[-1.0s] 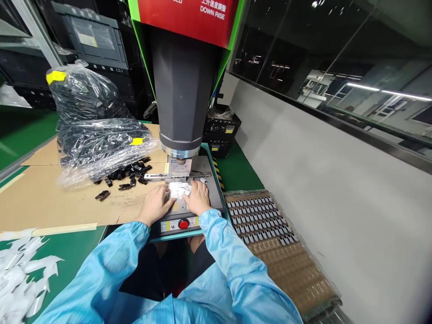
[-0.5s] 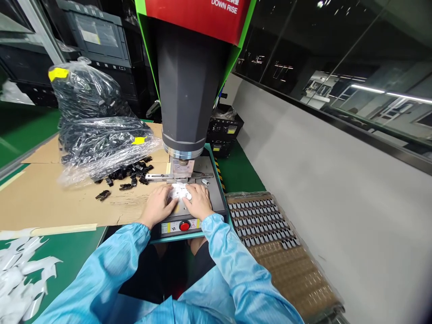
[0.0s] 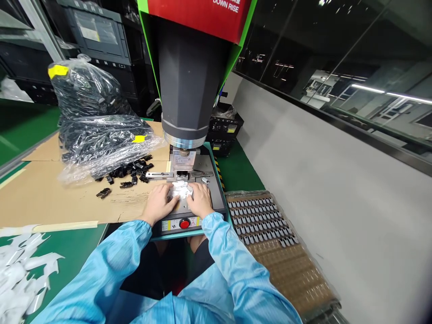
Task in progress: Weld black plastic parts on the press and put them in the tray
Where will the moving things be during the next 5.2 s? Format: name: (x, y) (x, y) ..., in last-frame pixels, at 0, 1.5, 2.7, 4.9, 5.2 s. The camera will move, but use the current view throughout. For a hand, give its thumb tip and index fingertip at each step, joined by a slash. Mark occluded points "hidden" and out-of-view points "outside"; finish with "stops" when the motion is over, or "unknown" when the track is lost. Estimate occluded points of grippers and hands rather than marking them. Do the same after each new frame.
small black and white plastic part: (180, 174) (179, 211) (178, 224) hidden hidden
small black and white plastic part: (185, 174) (186, 209) (190, 224) hidden hidden
left hand: (177, 196)/(173, 187) (180, 217)/(179, 208) (176, 221)/(182, 216) unknown
right hand: (190, 195)/(188, 184) (183, 215)/(185, 204) (191, 223)/(189, 215) (272, 251)/(272, 243) (270, 248)/(272, 242)

